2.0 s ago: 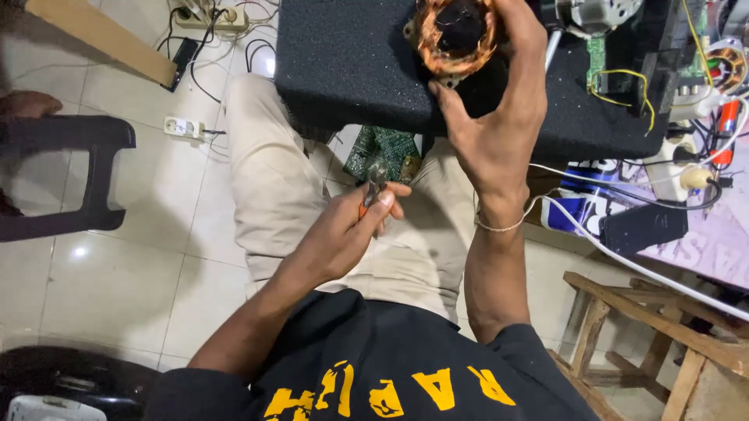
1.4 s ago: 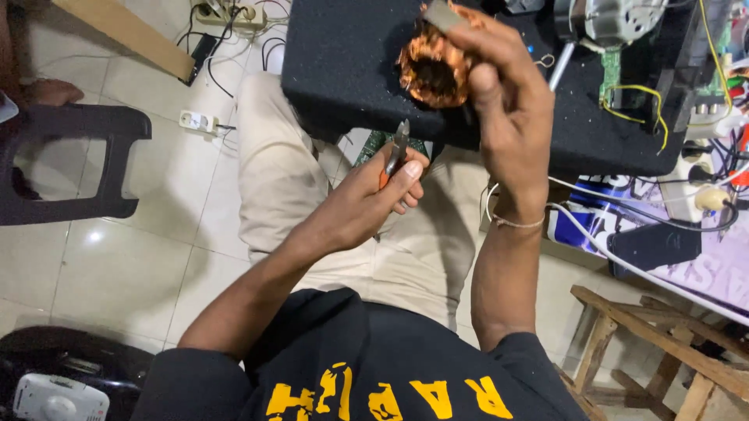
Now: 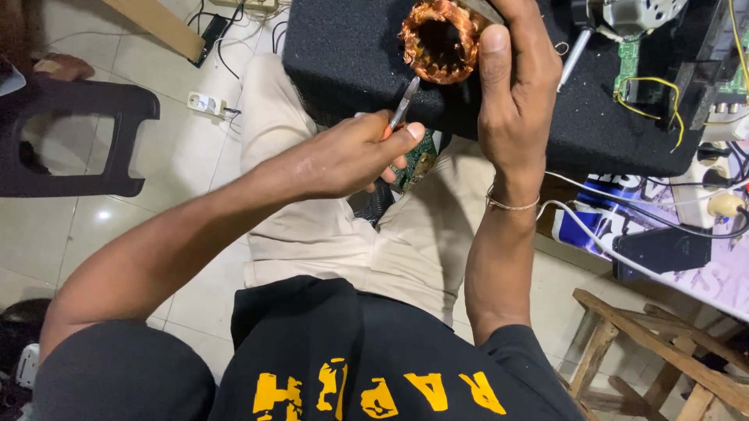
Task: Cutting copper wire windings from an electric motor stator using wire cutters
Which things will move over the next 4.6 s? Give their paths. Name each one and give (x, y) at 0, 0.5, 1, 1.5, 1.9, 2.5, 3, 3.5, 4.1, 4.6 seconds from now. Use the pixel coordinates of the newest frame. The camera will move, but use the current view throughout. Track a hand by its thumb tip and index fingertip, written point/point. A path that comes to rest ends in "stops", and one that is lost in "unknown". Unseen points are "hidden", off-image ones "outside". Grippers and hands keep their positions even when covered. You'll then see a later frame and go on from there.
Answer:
motor stator with copper windings: (445, 39) (441, 41) (435, 38) (436, 41) (430, 45) (429, 39) (426, 40) (429, 32) (434, 17) (436, 12)
orange-handled wire cutters: (398, 115) (397, 113) (390, 113) (389, 111) (389, 106) (387, 110) (384, 113) (385, 110) (389, 100) (391, 95)
left hand: (414, 130)/(395, 161) (413, 129)/(387, 162) (409, 131)/(388, 162) (406, 130)/(388, 163) (407, 118)/(400, 165) (402, 143)/(402, 174) (399, 143)/(383, 166) (406, 135)/(384, 161) (414, 117)/(385, 147) (416, 111)/(410, 147)
right hand: (488, 32)/outside (483, 34)/outside (470, 40)/outside (475, 38)/outside (462, 47)/outside (471, 38)/outside (469, 33)/outside (478, 24)/outside outside outside

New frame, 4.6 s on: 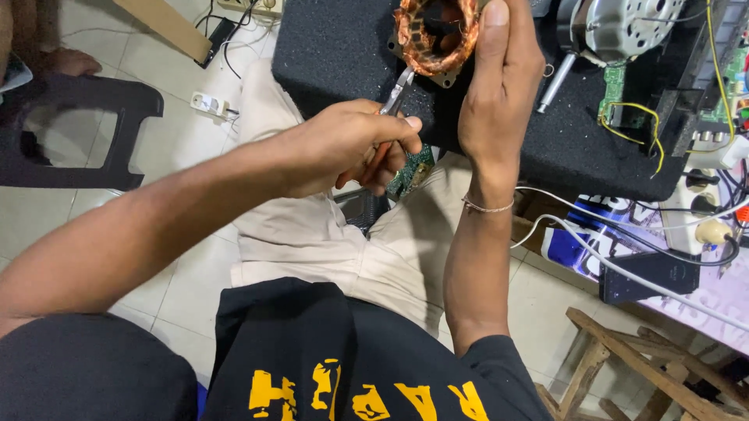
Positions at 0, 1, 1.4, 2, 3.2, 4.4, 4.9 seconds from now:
motor stator with copper windings: (434, 33) (425, 46) (428, 43) (432, 44) (430, 47) (417, 51) (410, 58)
orange-handled wire cutters: (390, 109) (393, 108) (396, 114) (407, 121) (409, 125) (389, 125) (386, 129)
left hand: (413, 124)/(406, 159) (408, 129)/(396, 164) (416, 151)/(389, 157) (439, 151)/(427, 158) (433, 171)/(442, 153) (408, 139)/(414, 166) (417, 145)/(410, 175)
right hand: (496, 15)/outside (478, 29)/outside (484, 22)/outside (487, 15)/outside (482, 26)/outside (467, 32)/(452, 11) (458, 42)/(444, 7)

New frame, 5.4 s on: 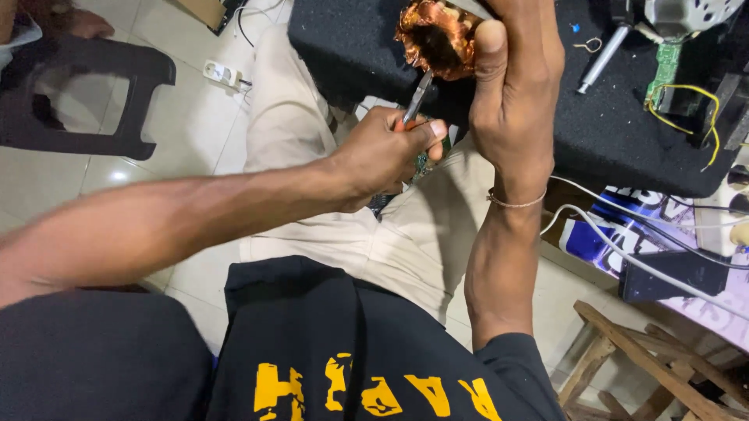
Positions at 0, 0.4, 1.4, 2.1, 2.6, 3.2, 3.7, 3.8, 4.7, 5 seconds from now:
motor stator with copper windings: (439, 36) (440, 36) (469, 10) (470, 7) (463, 12) (471, 13) (477, 3) (476, 4) (476, 12) (471, 11)
orange-handled wire cutters: (412, 109) (418, 85) (434, 87) (433, 92) (421, 89) (430, 107) (423, 145) (430, 140) (447, 105) (445, 105)
left hand: (441, 128)/(429, 157) (422, 124)/(432, 145) (462, 102)/(452, 142) (454, 114)/(481, 132) (443, 96)/(443, 148) (454, 108)/(433, 155) (445, 160)/(440, 168) (456, 156)/(451, 157) (473, 121)/(482, 144) (472, 110)/(484, 145)
right hand: (483, 26)/outside (489, 23)/outside outside outside outside outside outside outside outside outside

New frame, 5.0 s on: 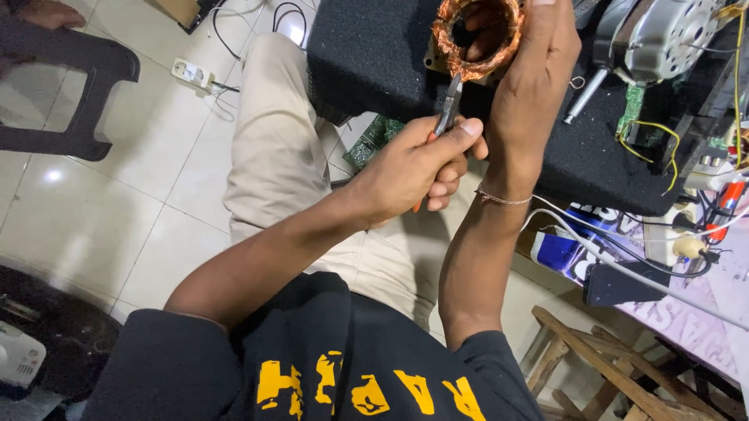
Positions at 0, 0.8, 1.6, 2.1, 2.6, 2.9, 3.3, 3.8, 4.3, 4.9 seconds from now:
motor stator with copper windings: (475, 34) (485, 20) (486, 29) (500, 26) (492, 28) (491, 31) (495, 27) (492, 15) (493, 17) (477, 26)
orange-handled wire cutters: (445, 119) (457, 103) (439, 127) (434, 112) (430, 103) (428, 99) (435, 104) (447, 88) (437, 101) (425, 94)
left hand: (471, 126)/(480, 159) (486, 108)/(486, 133) (457, 156)/(455, 167) (456, 132)/(445, 146) (446, 117)/(400, 152) (436, 117)/(397, 159) (456, 119)/(424, 158) (456, 91)/(450, 142) (456, 107)/(461, 144) (440, 104)/(429, 140)
right hand: (545, 3)/outside outside outside outside outside outside outside outside outside outside

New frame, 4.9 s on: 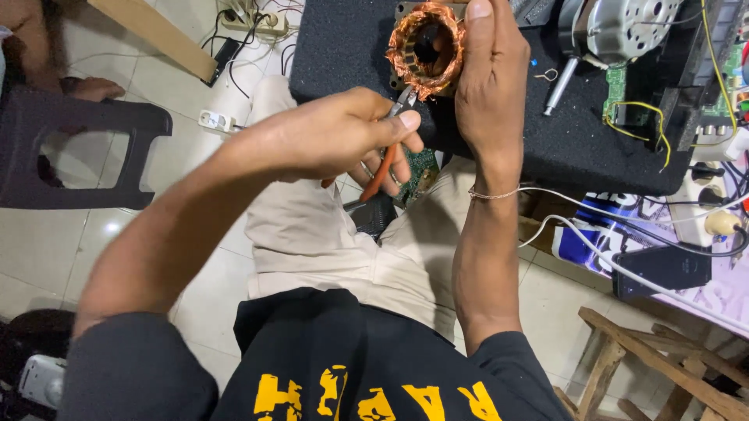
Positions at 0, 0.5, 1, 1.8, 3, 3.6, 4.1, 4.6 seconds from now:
motor stator with copper windings: (426, 48) (433, 43) (435, 42) (434, 48) (440, 51) (444, 64) (444, 77) (442, 75)
orange-handled wire cutters: (396, 113) (401, 110) (403, 95) (368, 88) (398, 129) (384, 129) (364, 107) (380, 92)
left hand: (407, 120)/(409, 153) (415, 119)/(404, 155) (398, 90)/(404, 130) (405, 97)/(408, 102) (424, 144)/(411, 156) (412, 146)/(415, 155) (406, 121)/(397, 125) (424, 110)/(394, 106)
right hand: (478, 10)/outside (490, 6)/(465, 12) (488, 8)/(465, 21) (484, 11)/(457, 12) (496, 16)/(452, 4) (448, 65)/(456, 15) (457, 83)/(447, 27) (455, 78)/(443, 23)

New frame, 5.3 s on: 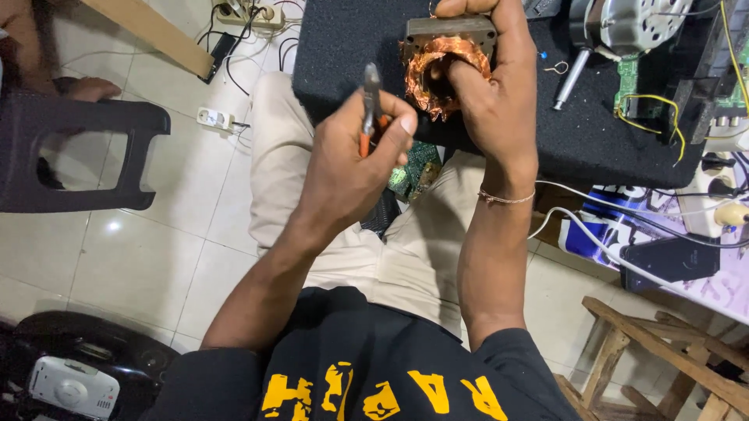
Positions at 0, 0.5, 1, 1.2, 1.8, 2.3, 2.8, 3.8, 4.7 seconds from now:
motor stator with copper windings: (447, 67) (447, 66) (445, 66) (443, 66) (453, 51) (457, 35) (452, 38) (444, 66) (439, 70)
orange-handled wire cutters: (370, 108) (375, 97) (370, 98) (368, 96) (362, 108) (439, 167) (437, 147) (438, 151) (442, 153)
left hand: (409, 125)/(411, 126) (422, 111)/(408, 117) (413, 115)/(408, 113) (411, 113)/(408, 113) (396, 121)/(405, 115) (445, 194)/(481, 161) (439, 185)/(467, 170) (440, 180)/(461, 169) (447, 175)/(469, 174)
right hand: (459, 67)/(448, 7) (455, 63)/(447, 7) (452, 68)/(449, 9) (439, 63)/(448, 9) (482, 24)/outside (516, 7)/outside outside (490, 27)/(474, 14) (479, 37)/(462, 21)

